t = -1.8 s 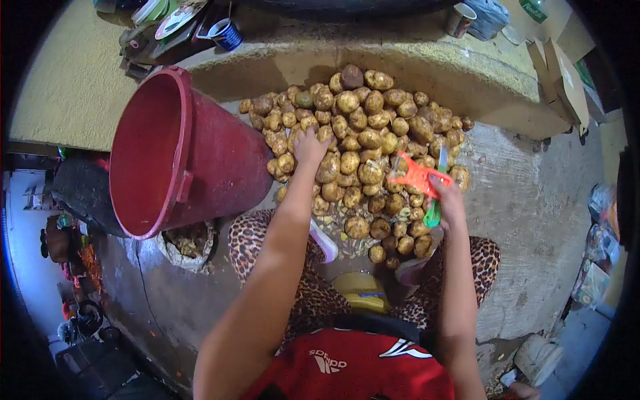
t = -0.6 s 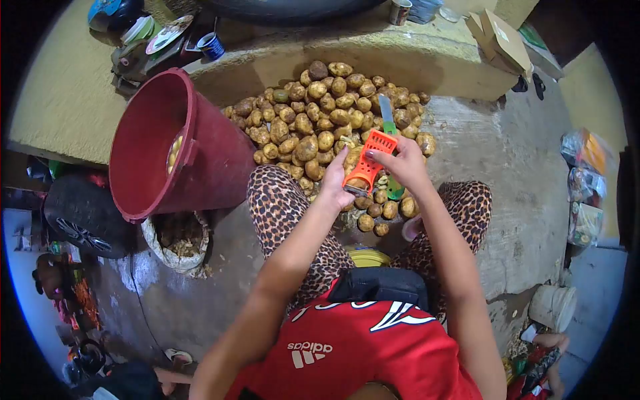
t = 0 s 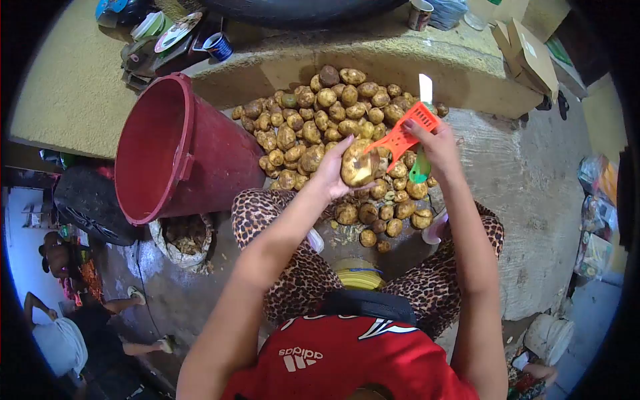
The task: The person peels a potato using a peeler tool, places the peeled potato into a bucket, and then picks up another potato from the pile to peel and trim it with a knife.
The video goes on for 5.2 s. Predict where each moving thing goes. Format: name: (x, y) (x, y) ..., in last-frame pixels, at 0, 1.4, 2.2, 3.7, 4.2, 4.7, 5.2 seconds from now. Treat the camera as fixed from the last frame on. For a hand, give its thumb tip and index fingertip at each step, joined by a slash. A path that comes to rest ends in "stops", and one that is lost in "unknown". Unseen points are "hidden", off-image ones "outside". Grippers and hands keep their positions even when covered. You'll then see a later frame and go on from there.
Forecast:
large potato: (359, 163) (369, 159) (367, 156) (364, 147) (364, 153) (360, 142) (362, 148)
orange peeler: (402, 136) (433, 113) (384, 141) (378, 145) (429, 107) (379, 139) (430, 111)
green-handled knife: (423, 128) (451, 118) (406, 124) (400, 127) (450, 110) (402, 122) (458, 103)
left hand: (350, 138)/(373, 146) (366, 132)/(384, 141) (363, 130)/(380, 137) (358, 126)/(374, 130) (360, 127)/(367, 133) (352, 121)/(369, 125) (354, 123)/(370, 128)
right hand: (409, 123)/(407, 119) (441, 102)/(439, 103) (391, 127)/(391, 121) (383, 135)/(384, 125) (437, 96)/(438, 94) (384, 128)/(387, 120) (437, 103)/(444, 101)

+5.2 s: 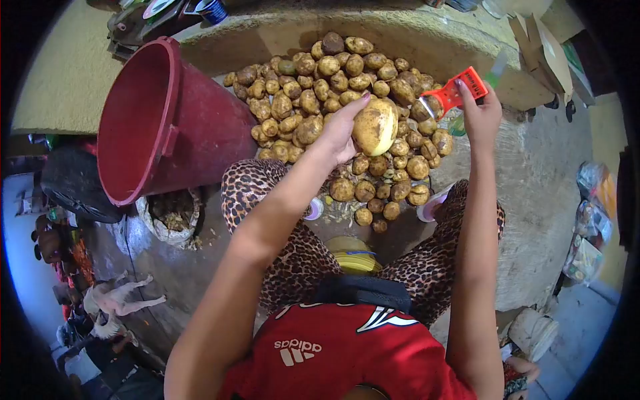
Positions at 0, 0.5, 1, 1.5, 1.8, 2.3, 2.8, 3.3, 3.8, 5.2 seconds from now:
large potato: (375, 126) (373, 123) (383, 137) (375, 126) (380, 129) (373, 125) (377, 137) (373, 129) (377, 135) (380, 136)
orange peeler: (453, 93) (417, 114) (449, 92) (397, 125) (404, 116) (433, 100) (464, 87) (397, 123) (411, 118) (406, 116)
green-handled knife: (484, 90) (442, 105) (478, 92) (425, 110) (433, 100) (450, 103) (484, 98) (425, 107) (433, 112) (437, 103)
left hand: (369, 96)/(385, 104) (359, 90)/(385, 100) (378, 105)/(398, 114) (367, 97)/(394, 107) (373, 96)/(399, 109) (363, 94)/(393, 108) (371, 98)/(398, 116) (371, 97)/(394, 108) (371, 101)/(395, 118) (381, 108)/(397, 117)
right hand: (462, 86)/(469, 85) (426, 101)/(426, 93) (457, 82)/(461, 77) (403, 115)/(408, 103) (416, 98)/(417, 87) (443, 87)/(440, 82) (476, 78)/(476, 75) (407, 108)/(408, 98) (421, 102)/(420, 95) (420, 100)/(422, 85)

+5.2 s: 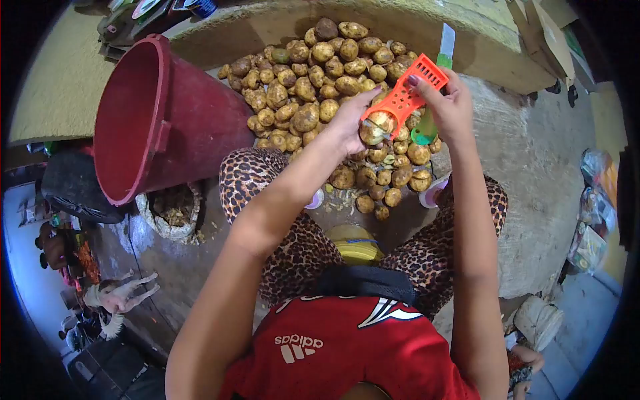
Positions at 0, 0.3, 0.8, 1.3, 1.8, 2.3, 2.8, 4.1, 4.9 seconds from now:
large potato: (378, 120) (380, 116) (370, 118) (364, 149) (366, 169) (373, 159) (377, 159) (368, 150) (376, 148)
orange peeler: (404, 98) (410, 91) (460, 84) (392, 143) (434, 142) (406, 145) (423, 140) (394, 147) (445, 124)
green-handled knife: (436, 84) (442, 80) (467, 103) (428, 131) (445, 163) (437, 137) (449, 137) (432, 133) (474, 127)
left hand: (378, 91)/(395, 99) (380, 85)/(399, 100) (368, 88)/(384, 105) (356, 123)/(371, 125) (358, 143)/(378, 141) (366, 134)/(381, 132) (366, 134)/(379, 132) (362, 126)/(383, 130) (387, 137)/(377, 125)
right hand: (418, 81)/(420, 66) (424, 71)/(424, 62) (476, 74)/(472, 71) (401, 127)/(405, 117) (448, 126)/(445, 117) (416, 131)/(420, 121) (434, 125)/(434, 114) (406, 138)/(413, 128) (462, 109)/(464, 103)

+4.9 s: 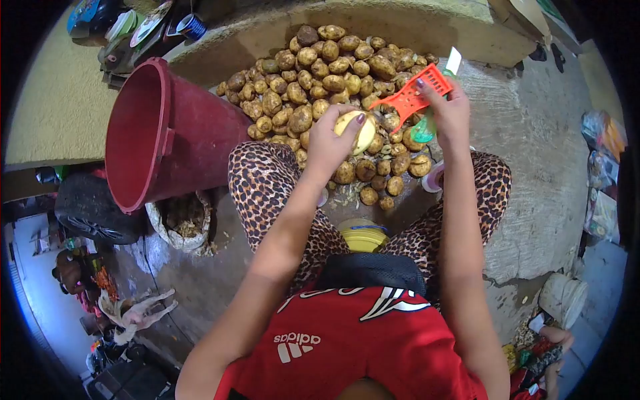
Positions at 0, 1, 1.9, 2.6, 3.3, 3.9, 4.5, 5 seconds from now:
large potato: (355, 132) (353, 127) (370, 141) (368, 142) (366, 135) (375, 139) (375, 142) (374, 136)
orange peeler: (411, 98) (417, 92) (425, 85) (383, 113) (386, 114) (432, 87) (439, 83) (420, 90)
green-handled knife: (438, 95) (428, 109) (444, 92) (407, 95) (411, 99) (461, 85) (460, 91) (445, 92)
left hand: (362, 120)/(353, 112) (341, 107)/(357, 108) (378, 170)/(382, 121) (380, 166)/(378, 120) (381, 161)/(377, 118) (384, 166)/(383, 125) (383, 163)/(385, 128) (354, 110)/(382, 124)
right hand: (423, 80)/(425, 77) (434, 77)/(429, 72) (435, 69)/(436, 67) (389, 95)/(390, 85) (392, 97)/(393, 88) (444, 75)/(447, 73) (453, 70)/(454, 67) (432, 79)/(436, 76)

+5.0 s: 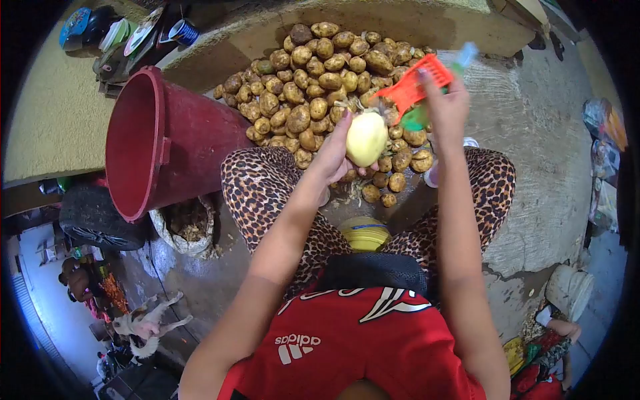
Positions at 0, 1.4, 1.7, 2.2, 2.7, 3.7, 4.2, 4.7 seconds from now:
large potato: (366, 138) (358, 145) (351, 132) (355, 146) (348, 138) (350, 138) (350, 143) (346, 129)
orange peeler: (413, 87) (425, 79) (385, 110) (420, 83) (379, 109) (375, 106) (370, 116) (416, 85)
green-handled knife: (440, 88) (449, 84) (408, 103) (448, 84) (407, 99) (404, 93) (400, 101) (428, 102)
left hand: (343, 111)/(375, 124) (345, 112)/(368, 121) (331, 104)/(364, 116) (350, 113)/(373, 124) (331, 106)/(364, 117) (337, 111)/(366, 118) (338, 109)/(367, 114) (330, 106)/(360, 110)
right hand: (426, 74)/(430, 71) (428, 66)/(435, 60) (390, 93)/(394, 85) (425, 73)/(432, 69) (387, 90)/(392, 83) (381, 93)/(386, 82) (378, 98)/(384, 89) (428, 71)/(427, 64)

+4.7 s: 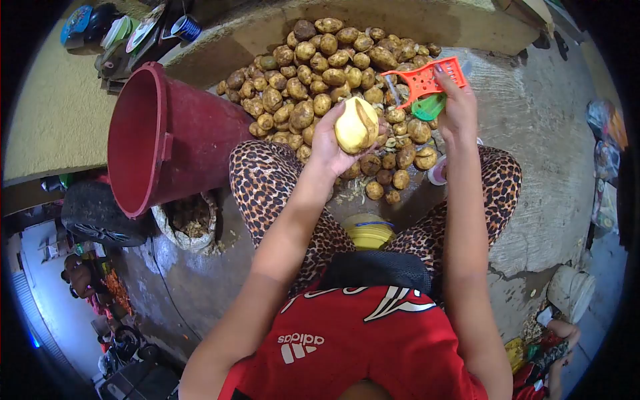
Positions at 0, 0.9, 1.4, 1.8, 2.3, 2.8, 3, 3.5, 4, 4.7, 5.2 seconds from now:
large potato: (356, 125) (341, 116) (340, 117) (342, 118) (343, 118) (346, 118) (347, 120) (348, 120) (330, 112) (317, 102) (330, 110)
orange peeler: (425, 83) (410, 80) (399, 81) (367, 112) (372, 108) (371, 113) (386, 97) (416, 82) (397, 123) (345, 159) (392, 106)
green-handled knife: (436, 100) (435, 84) (429, 78) (397, 92) (401, 93) (399, 95) (413, 86) (441, 84) (411, 97) (345, 126) (413, 103)
left hand: (340, 102)/(369, 106) (321, 100)/(342, 96) (327, 96)/(344, 95) (328, 98)/(345, 96) (331, 98)/(345, 98) (332, 100)/(351, 98) (336, 98)/(357, 101) (338, 102)/(349, 92) (307, 95)/(325, 88) (297, 92)/(307, 82) (306, 92)/(329, 88)
right hand: (437, 70)/(436, 63) (420, 69)/(425, 62) (407, 72)/(413, 65) (375, 102)/(380, 91) (379, 99)/(384, 88) (378, 101)/(383, 88) (394, 82)/(398, 73) (424, 72)/(429, 67) (394, 107)/(392, 99) (349, 164)/(352, 156) (400, 95)/(400, 91)

